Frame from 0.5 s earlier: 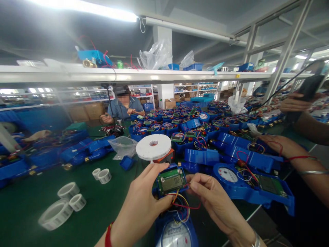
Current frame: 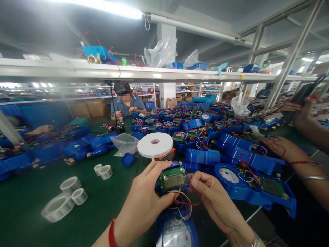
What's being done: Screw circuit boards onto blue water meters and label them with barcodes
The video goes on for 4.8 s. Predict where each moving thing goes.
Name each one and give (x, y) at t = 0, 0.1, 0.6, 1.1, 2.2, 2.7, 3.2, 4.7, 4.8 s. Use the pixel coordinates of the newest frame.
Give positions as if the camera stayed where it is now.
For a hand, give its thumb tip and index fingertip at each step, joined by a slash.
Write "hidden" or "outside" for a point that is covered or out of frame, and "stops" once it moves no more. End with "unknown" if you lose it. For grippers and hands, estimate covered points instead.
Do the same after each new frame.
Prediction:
green LCD circuit board in blue holder: (174, 180) (174, 180) (175, 180) (165, 168) (169, 182) (173, 192) (179, 186) (171, 179) (171, 180)
left hand: (171, 189)/(175, 167) (171, 190)/(175, 166) (170, 190)/(176, 165) (164, 176)/(166, 157) (160, 170)/(159, 176) (170, 166)/(168, 171) (180, 185)/(183, 175) (177, 188)/(174, 166) (177, 190)/(174, 166)
right hand: (191, 179)/(194, 190) (191, 180)/(195, 190) (191, 183)/(196, 191) (190, 179)/(189, 172) (168, 179)/(163, 165) (174, 190)/(176, 152) (182, 176)/(179, 166) (184, 174)/(190, 179) (185, 175)/(190, 182)

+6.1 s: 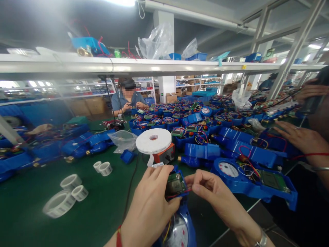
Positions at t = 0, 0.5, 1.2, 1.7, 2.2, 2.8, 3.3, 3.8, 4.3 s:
green LCD circuit board in blue holder: (174, 185) (174, 185) (176, 185) (177, 186) (178, 185) (176, 183) (176, 182) (175, 183) (178, 176)
left hand: (172, 194)/(175, 169) (171, 193)/(174, 176) (173, 195)/(176, 175) (175, 196)/(176, 176) (176, 196)/(176, 176) (178, 196)/(177, 171) (178, 193)/(176, 169) (179, 199)/(175, 161) (167, 178)/(171, 173)
right hand: (191, 184)/(197, 192) (184, 183)/(188, 190) (184, 181)/(190, 191) (186, 181)/(191, 191) (188, 183)/(193, 191) (190, 185)/(191, 188) (186, 182)/(182, 182) (181, 180)/(175, 177) (184, 172)/(181, 175)

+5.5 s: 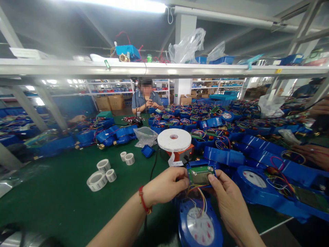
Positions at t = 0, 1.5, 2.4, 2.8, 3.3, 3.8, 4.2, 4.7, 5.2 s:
left hand: (189, 184)/(194, 190) (203, 196)/(203, 183) (199, 189)/(196, 194) (201, 201)/(203, 204) (199, 181)/(197, 189) (191, 182)/(191, 195) (193, 183)/(195, 199) (191, 178)/(191, 190) (189, 178)/(190, 189)
right hand: (207, 173)/(204, 175) (207, 175)/(203, 170) (205, 180)/(203, 180) (206, 174)/(203, 175) (203, 174)/(198, 167) (204, 171)/(197, 163) (203, 171)/(199, 168) (203, 172)/(197, 166) (204, 173)/(197, 165)

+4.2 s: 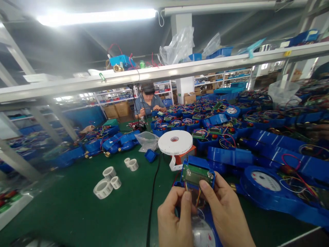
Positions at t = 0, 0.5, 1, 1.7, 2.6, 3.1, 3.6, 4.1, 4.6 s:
left hand: (189, 190)/(193, 207) (186, 185)/(189, 198) (186, 184)/(188, 196) (185, 187)/(188, 196) (187, 190)/(191, 197) (184, 187)/(189, 199) (184, 187)/(182, 196) (189, 192)/(195, 202) (184, 199)/(195, 199)

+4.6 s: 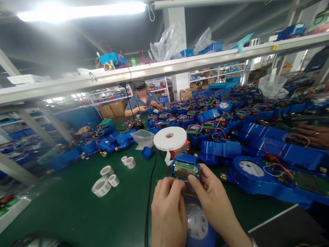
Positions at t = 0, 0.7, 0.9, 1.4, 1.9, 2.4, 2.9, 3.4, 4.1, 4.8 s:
left hand: (177, 189)/(187, 189) (179, 185)/(183, 182) (180, 184)/(184, 186) (178, 186)/(182, 192) (180, 182)/(181, 187) (180, 187)/(183, 195) (183, 189)/(188, 196) (183, 190)/(187, 198) (182, 197)/(188, 192) (182, 191)/(189, 186)
right hand: (187, 173)/(187, 169) (188, 174)/(185, 166) (188, 172)/(184, 166) (187, 173)/(184, 166) (186, 181)/(185, 169) (184, 179)/(184, 168) (183, 180)/(183, 169) (185, 182)/(183, 169) (186, 175)/(188, 164) (187, 178)/(186, 164)

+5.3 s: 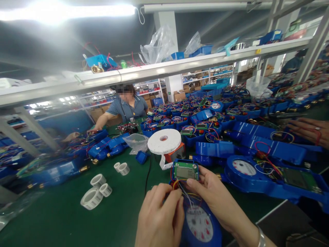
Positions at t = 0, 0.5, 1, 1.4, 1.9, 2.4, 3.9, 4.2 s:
left hand: (177, 198)/(182, 191) (175, 185)/(181, 186) (172, 188)/(181, 188) (176, 189)/(182, 187) (177, 188)/(183, 188) (176, 192)/(183, 193) (180, 205)/(187, 191) (183, 208)/(192, 194)
right hand: (185, 177)/(182, 166) (182, 185)/(181, 168) (183, 186)/(182, 170) (182, 186)/(182, 170) (185, 177)/(185, 170) (184, 180)/(186, 173) (182, 188)/(180, 171) (184, 187)/(180, 171)

